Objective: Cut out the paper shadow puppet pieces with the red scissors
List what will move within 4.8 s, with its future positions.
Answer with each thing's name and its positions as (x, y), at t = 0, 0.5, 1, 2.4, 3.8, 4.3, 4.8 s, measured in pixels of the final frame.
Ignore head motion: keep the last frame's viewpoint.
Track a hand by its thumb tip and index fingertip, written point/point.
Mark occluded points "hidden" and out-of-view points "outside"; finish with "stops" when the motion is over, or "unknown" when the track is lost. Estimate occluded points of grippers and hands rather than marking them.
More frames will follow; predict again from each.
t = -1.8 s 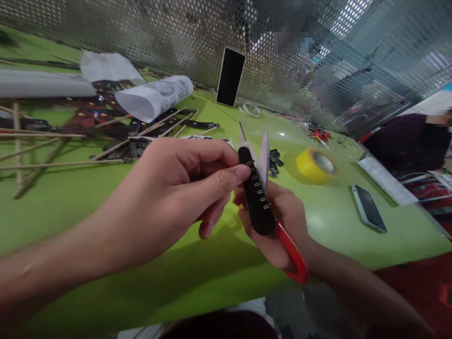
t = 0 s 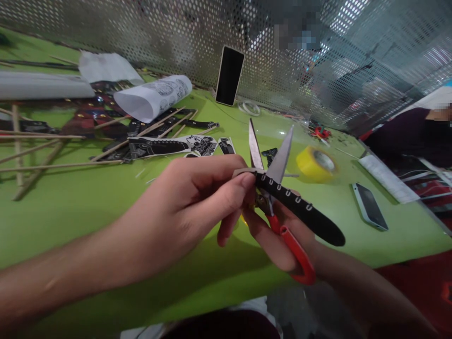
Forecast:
black paper puppet strip with white marks: (291, 202) (297, 203) (286, 199) (262, 186) (255, 187) (249, 189) (252, 192)
left hand: (261, 177)/(241, 223) (268, 182)/(240, 229) (260, 180)/(237, 222) (251, 172)/(238, 199) (266, 187)/(243, 186) (249, 177)/(247, 185) (255, 177)/(246, 186)

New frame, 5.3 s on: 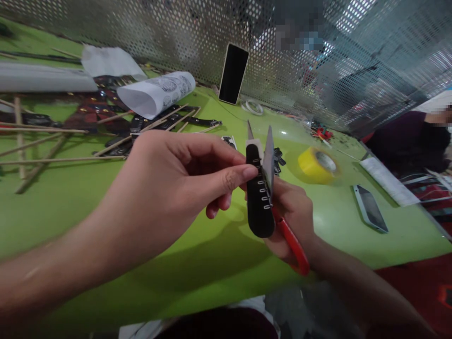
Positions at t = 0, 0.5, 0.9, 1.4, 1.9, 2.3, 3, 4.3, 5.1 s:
red-handled scissors: (272, 203) (270, 201) (266, 196) (266, 199) (267, 200) (267, 200) (267, 202) (267, 205) (268, 201)
black paper puppet strip with white marks: (258, 190) (256, 178) (246, 164) (245, 160) (247, 171) (247, 172) (247, 175) (236, 179) (245, 186)
left hand: (264, 181)/(254, 187) (271, 178)/(252, 200) (248, 174)/(246, 170) (246, 174)/(241, 180) (254, 188)/(246, 193) (252, 181)/(243, 193) (271, 173)/(251, 183) (233, 174)/(231, 175) (258, 191)/(239, 200)
right hand: (253, 187)/(253, 204) (252, 197)/(251, 201) (251, 196)/(250, 201) (245, 199)/(245, 201) (245, 208)/(246, 200) (238, 206)/(248, 201) (237, 206)/(250, 206) (240, 217)/(245, 210) (243, 205)/(249, 208)

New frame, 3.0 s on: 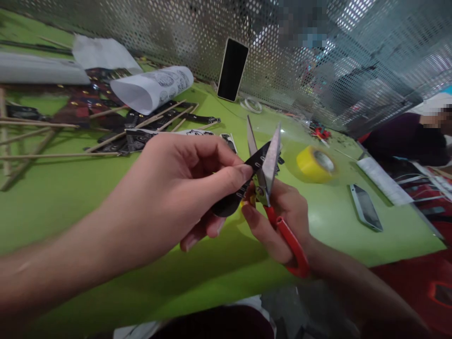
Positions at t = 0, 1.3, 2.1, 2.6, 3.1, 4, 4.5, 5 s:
black paper puppet strip with white marks: (246, 173) (235, 177) (245, 185) (259, 191) (261, 191) (261, 192) (262, 193) (265, 194)
left hand: (272, 171)/(251, 181) (232, 172)/(230, 173) (258, 190)/(238, 199) (273, 208)/(245, 213) (281, 207)/(251, 217) (257, 180)/(244, 207) (255, 180)/(233, 210) (261, 178)/(237, 207)
right hand: (236, 205)/(249, 205) (239, 216)/(244, 209) (241, 204)/(248, 207) (244, 210)/(253, 212) (245, 212)/(255, 213) (241, 207)/(249, 213) (240, 215)/(257, 218) (237, 209)/(246, 207)

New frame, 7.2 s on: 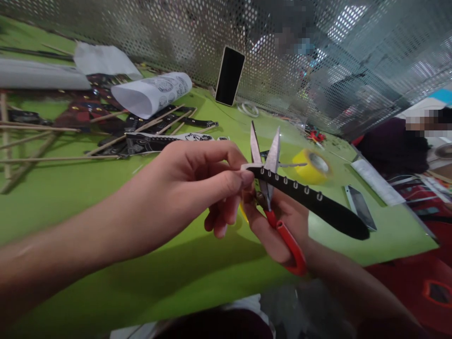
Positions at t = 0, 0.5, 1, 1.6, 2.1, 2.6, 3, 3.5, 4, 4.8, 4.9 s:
red-handled scissors: (268, 206) (268, 205) (264, 205) (263, 204) (263, 204) (261, 204) (261, 201) (264, 203) (264, 202) (262, 198) (262, 197)
black paper puppet strip with white marks: (307, 196) (304, 195) (279, 199) (273, 199) (260, 200) (255, 201) (253, 187) (250, 189) (252, 190) (236, 163) (238, 159)
left hand: (258, 185)/(237, 203) (249, 183)/(240, 206) (257, 180)/(244, 182) (242, 188)/(230, 194) (226, 186)/(223, 188) (231, 183)/(227, 192) (251, 179)/(243, 192) (245, 181)/(233, 203) (245, 177)/(235, 194) (233, 179)/(230, 176) (238, 168)/(234, 174)
right hand: (241, 201)/(252, 214) (241, 197)/(244, 210) (243, 204)/(245, 210) (245, 206)/(245, 212) (245, 204)/(248, 213) (247, 209)/(247, 213) (254, 199)/(245, 200) (245, 205)/(259, 216) (246, 205)/(256, 215) (244, 198)/(243, 201) (238, 198)/(243, 201)

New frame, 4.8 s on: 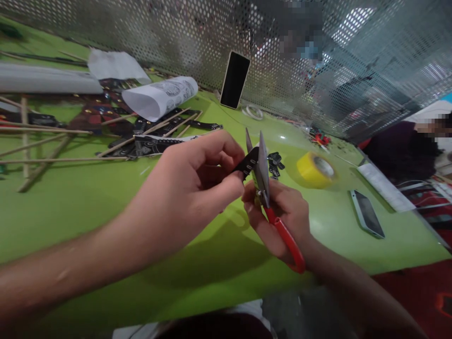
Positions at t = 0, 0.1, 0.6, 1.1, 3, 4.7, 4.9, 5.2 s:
red-handled scissors: (266, 202) (267, 201) (266, 202) (268, 205) (267, 209) (271, 208) stops
black paper puppet strip with white marks: (242, 168) (243, 164) (246, 170) (250, 176) (241, 178) (263, 204) stops
left hand: (238, 183)/(235, 180) (243, 173)/(239, 178) (259, 187)/(246, 185) (256, 192)/(244, 192) (238, 182)/(232, 189) (257, 187)/(258, 201) (254, 185)/(258, 202) (253, 183)/(260, 200)
right hand: (248, 201)/(247, 204) (242, 201)/(247, 205) (237, 220)/(245, 202) (237, 235)/(245, 204) (235, 230)/(247, 213) (232, 208)/(246, 212) (240, 204)/(241, 211) (240, 212)/(243, 216)

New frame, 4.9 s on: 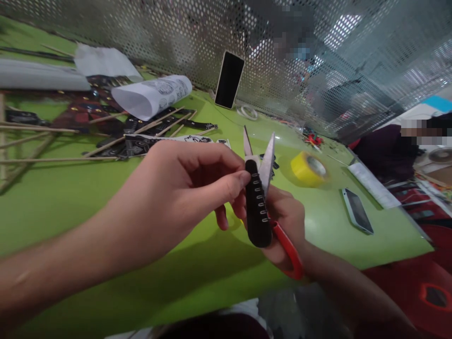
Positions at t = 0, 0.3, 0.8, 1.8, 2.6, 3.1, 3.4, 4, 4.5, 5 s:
black paper puppet strip with white marks: (256, 202) (257, 202) (259, 203) (256, 204) (257, 204) (254, 204) (247, 194) (244, 198) (240, 203) (233, 207)
left hand: (248, 184)/(252, 201) (246, 182)/(253, 199) (249, 181)/(252, 205) (245, 180)/(249, 205) (242, 180)/(244, 209) (239, 181)/(242, 208) (256, 184)/(239, 193) (241, 175)/(237, 206) (239, 177)/(237, 206) (232, 181)/(217, 206)
right hand: (235, 204)/(235, 211) (235, 211)/(237, 215) (239, 213)/(243, 218) (245, 222)/(248, 221) (247, 220)/(249, 225) (244, 220)/(247, 222) (247, 203)/(246, 213) (242, 201)/(240, 209) (238, 200)/(238, 199) unknown

